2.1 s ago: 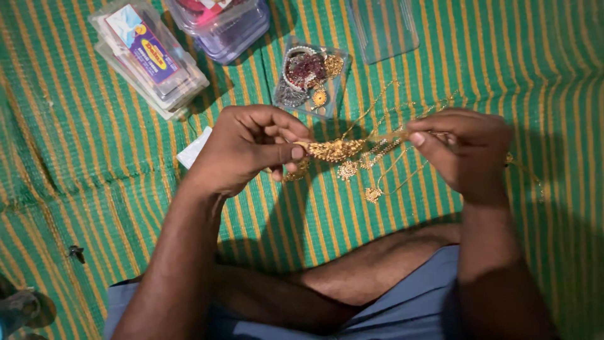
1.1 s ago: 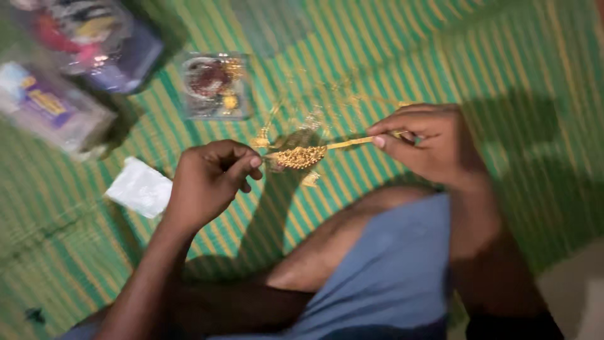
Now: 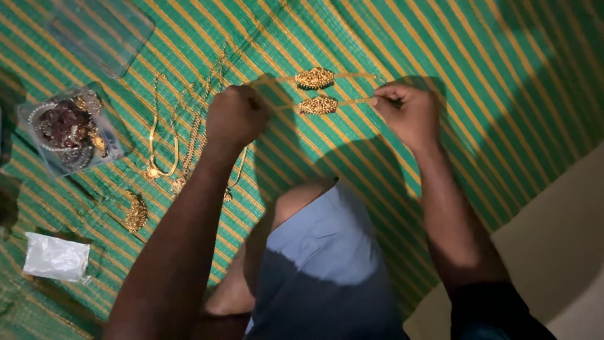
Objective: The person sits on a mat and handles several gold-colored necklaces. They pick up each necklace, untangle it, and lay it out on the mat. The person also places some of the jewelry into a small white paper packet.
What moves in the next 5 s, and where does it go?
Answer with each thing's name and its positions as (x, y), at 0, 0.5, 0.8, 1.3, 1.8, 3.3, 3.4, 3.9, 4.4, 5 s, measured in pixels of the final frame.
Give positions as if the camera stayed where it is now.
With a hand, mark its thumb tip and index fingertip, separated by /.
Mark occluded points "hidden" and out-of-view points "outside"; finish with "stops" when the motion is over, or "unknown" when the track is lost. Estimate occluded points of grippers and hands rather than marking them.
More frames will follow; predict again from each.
gold choker necklace with red bead fringe: (318, 105) (316, 108) (296, 128) stops
gold choker necklace with filigree centerpiece: (136, 212) (136, 212) (136, 212) (136, 212) (138, 216) (123, 234) (123, 232) (130, 242) (132, 244) (118, 239)
left hand: (265, 108)/(261, 105) (238, 108)/(238, 107) (157, 146)/(152, 140) (116, 259)/(112, 249) (133, 219)/(129, 226) (79, 266)/(81, 242) (77, 266)/(82, 241) (89, 279)/(83, 250) (93, 286)/(82, 254) (81, 272)/(77, 243)
right hand: (374, 99)/(377, 91) (395, 101)/(396, 95) (418, 96)/(418, 87) (249, 137)/(248, 117) (132, 235)/(93, 220) (158, 210)/(137, 204) (158, 208)/(139, 201) (161, 213)/(144, 207) (164, 216)/(146, 210) (152, 220)/(127, 213)

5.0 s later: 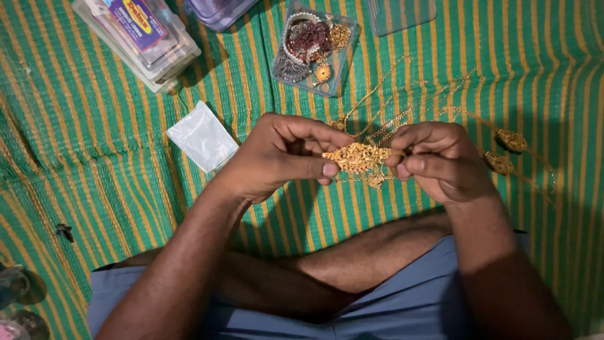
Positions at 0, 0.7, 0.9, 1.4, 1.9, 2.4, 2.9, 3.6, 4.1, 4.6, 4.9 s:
gold choker necklace with filigree centerpiece: (358, 158) (354, 157) (350, 156) (353, 157) (414, 161) (452, 168) (472, 158) (486, 170) (439, 235) (349, 250) (325, 169)
left hand: (335, 169)/(346, 141) (328, 167)/(339, 138) (324, 166)/(334, 140) (325, 166)/(334, 140) (370, 163)/(375, 139) (440, 160)/(443, 151) (444, 156)/(445, 145) (459, 168)/(466, 160) (409, 252)/(404, 240) (337, 252)/(336, 244) (300, 171)/(301, 155)
right hand: (411, 163)/(399, 143) (413, 160)/(403, 140) (402, 159)/(394, 142) (405, 157)/(399, 141) (480, 163)/(479, 148) (465, 178)/(467, 170) (488, 172)/(493, 165) (501, 171)/(506, 162) (478, 214)/(474, 186) (395, 206)/(328, 185) (373, 156)/(316, 170)

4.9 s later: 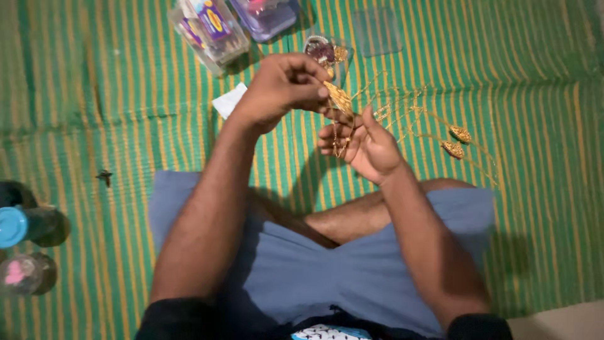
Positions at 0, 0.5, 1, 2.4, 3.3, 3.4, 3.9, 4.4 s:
gold choker necklace with filigree centerpiece: (340, 98) (330, 71) (333, 83) (340, 106) (346, 98) (341, 97) (340, 108) (337, 115)
small white paper packet: (229, 101) (229, 101) (229, 101) (229, 101) (229, 101) (229, 101) (229, 101) (263, 101)
left hand: (325, 88)/(327, 79) (312, 61)/(313, 51) (320, 70)/(318, 62) (337, 101)/(339, 93) (338, 92)/(343, 75) (326, 85)/(327, 71) (268, 86)/(227, 59) (269, 81)/(241, 67)
right hand: (370, 105)/(328, 117) (354, 94)/(338, 86) (359, 105)/(351, 98) (357, 90)/(335, 93) (368, 84)/(338, 85) (368, 81)/(337, 80) (358, 94)/(341, 92) (346, 101)/(331, 99)

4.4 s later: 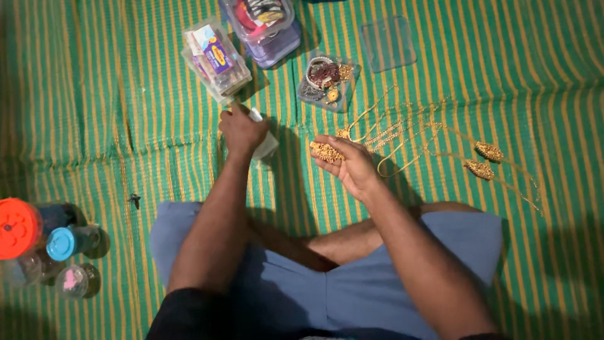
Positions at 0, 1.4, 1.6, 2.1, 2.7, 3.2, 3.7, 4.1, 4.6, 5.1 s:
gold choker necklace with red bead fringe: (478, 169) (478, 169) (478, 169) (478, 169) (478, 169) (478, 169) (478, 169) (478, 169) (479, 182) (455, 156)
gold choker necklace with filigree centerpiece: (327, 152) (328, 148) (327, 148) (315, 142) (305, 139) (306, 140) hidden hidden hidden (282, 146)
small white paper packet: (261, 138) (293, 135) (294, 135) (297, 135) (296, 134) (301, 132) (300, 140) (301, 144) (300, 145) (283, 149)
left hand: (268, 119)/(242, 108) (308, 114)/(301, 121) (309, 114)/(301, 119) (310, 114)/(306, 122) (309, 113)/(308, 117) (309, 113)/(306, 114) (305, 124)/(287, 115) (306, 131)/(288, 115) (306, 126)/(291, 107) (345, 141)/(344, 123)
right hand: (333, 139)/(321, 137) (337, 147)/(325, 135) (337, 149)/(325, 136) (324, 146)/(324, 120) (314, 144)/(314, 122) (321, 141)/(326, 113) (328, 149)/(334, 120) (482, 158)/(496, 151) (476, 188)/(487, 186) (450, 164)/(456, 154)

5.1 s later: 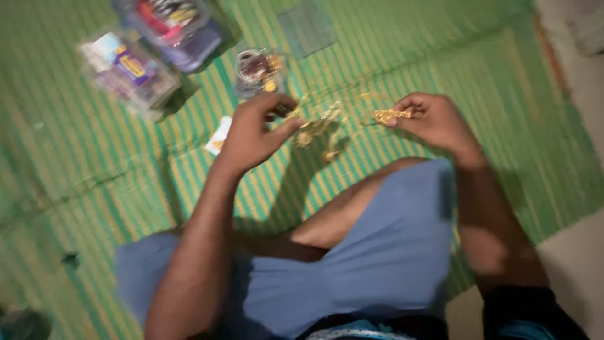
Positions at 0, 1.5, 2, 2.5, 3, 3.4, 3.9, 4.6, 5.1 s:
gold choker necklace with red bead fringe: (391, 116) (257, 129) (286, 127) (315, 116) (312, 112) (313, 114) (296, 117) (306, 118) (292, 132)
left hand: (298, 124)/(292, 106) (254, 115)/(253, 115) (262, 124)/(266, 122) (250, 130)/(254, 130) (247, 129)/(250, 130) (246, 128)/(250, 130) (230, 129)/(226, 124) (217, 75)/(220, 82) (279, 112)/(274, 97)
right hand: (392, 123)/(394, 113) (359, 107)/(353, 121) (382, 82)/(380, 91) (396, 69)/(395, 80) (393, 67)/(393, 78) (392, 64)/(393, 76) (374, 82)/(374, 86) (406, 50)/(387, 61) (311, 105)/(310, 103)

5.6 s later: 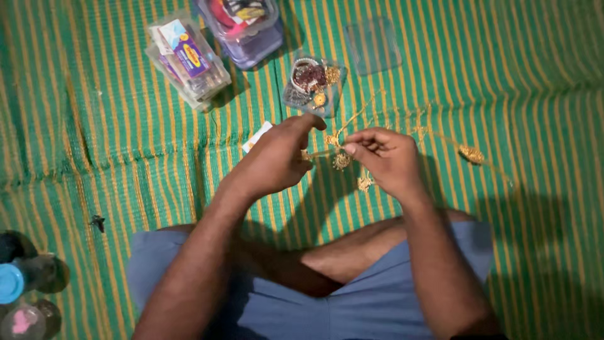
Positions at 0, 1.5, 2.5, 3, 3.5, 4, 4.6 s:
gold choker necklace with red bead fringe: (310, 155) (335, 163) (343, 150) (341, 159) (343, 154) (330, 153) (332, 146)
left hand: (304, 165)/(319, 128) (330, 166)/(333, 157) (333, 151)/(336, 135) (339, 151)/(341, 146) (339, 163)/(341, 146) (329, 141)/(338, 138) (321, 124)/(336, 140)
right hand: (348, 147)/(348, 138) (365, 158)/(357, 159) (371, 157)/(366, 155) (378, 139)/(376, 136) (370, 142)/(366, 138) (332, 160)/(329, 155) (322, 167)/(315, 151)

